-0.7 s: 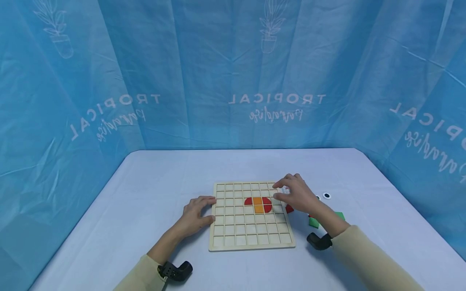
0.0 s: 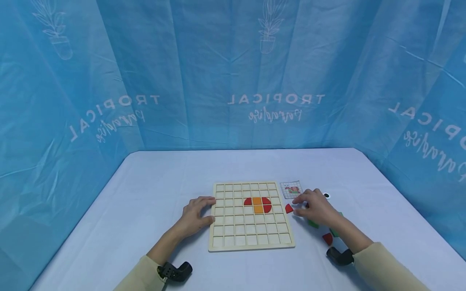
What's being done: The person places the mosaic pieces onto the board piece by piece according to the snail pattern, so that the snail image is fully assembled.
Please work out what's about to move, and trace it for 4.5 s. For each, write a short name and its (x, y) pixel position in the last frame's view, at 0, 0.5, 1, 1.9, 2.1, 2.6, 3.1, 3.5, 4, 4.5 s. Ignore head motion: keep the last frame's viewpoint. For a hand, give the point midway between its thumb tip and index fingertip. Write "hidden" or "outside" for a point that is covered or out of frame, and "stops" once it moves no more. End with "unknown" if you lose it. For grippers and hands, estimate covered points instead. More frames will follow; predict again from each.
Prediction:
red quarter-circle tile: (289, 209) (289, 210) (289, 209) (278, 205) (268, 205) (251, 207) stops
right hand: (287, 207) (283, 210) (285, 210) (275, 206) (265, 207) (249, 208) (246, 208) (246, 208) (254, 203) (294, 201)

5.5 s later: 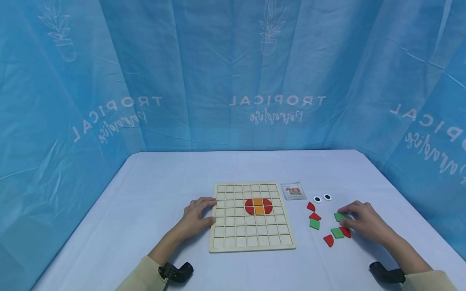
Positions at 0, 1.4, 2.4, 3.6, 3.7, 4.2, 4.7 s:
green square tile: (339, 217) (291, 208) (261, 218) stops
right hand: (332, 217) (286, 208) (255, 217) (259, 213) (264, 210) (292, 203) (302, 205)

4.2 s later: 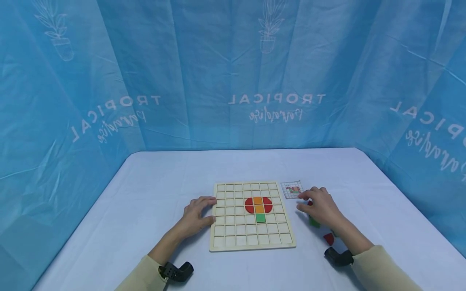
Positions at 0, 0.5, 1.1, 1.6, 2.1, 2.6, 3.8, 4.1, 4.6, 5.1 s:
red quarter-circle tile: (310, 204) (311, 203) (310, 203) (302, 202) (281, 209) (270, 216) stops
right hand: (292, 202) (302, 204) (302, 205) (293, 201) (272, 209) (262, 216) (265, 213) (285, 211) (319, 227) (329, 234)

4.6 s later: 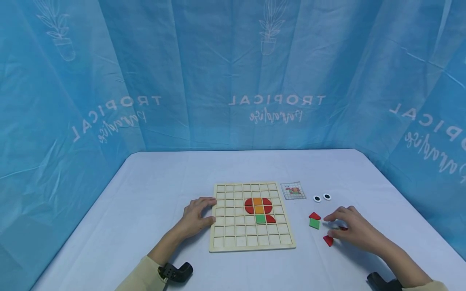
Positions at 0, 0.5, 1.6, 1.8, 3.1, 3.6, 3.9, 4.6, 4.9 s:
green square tile: (337, 232) (337, 233) (317, 223) (300, 220) (250, 218) stops
right hand: (318, 228) (328, 234) (310, 224) (293, 220) (246, 218) (245, 219) (246, 218) (296, 212) (319, 221)

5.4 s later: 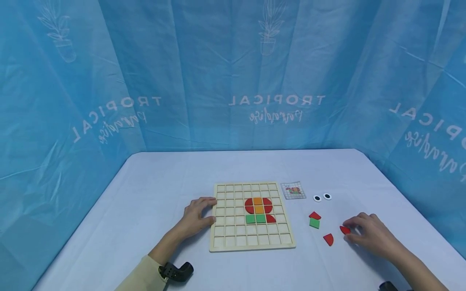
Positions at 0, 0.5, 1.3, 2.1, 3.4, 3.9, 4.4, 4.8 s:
red quarter-circle tile: (345, 230) (345, 231) (317, 217) (249, 215) (240, 218) stops
right hand: (337, 231) (340, 232) (312, 220) (246, 216) (237, 219) (241, 214) (282, 215) (306, 222)

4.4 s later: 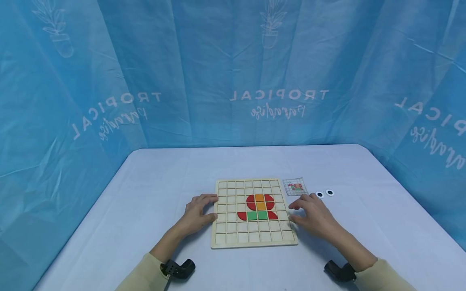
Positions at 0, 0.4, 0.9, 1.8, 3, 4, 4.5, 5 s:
green square tile: (317, 220) (317, 220) (317, 220) (305, 214) (242, 206) stops
right hand: (283, 213) (308, 219) (315, 223) (301, 215) (239, 205) (239, 204) (276, 206) (312, 227)

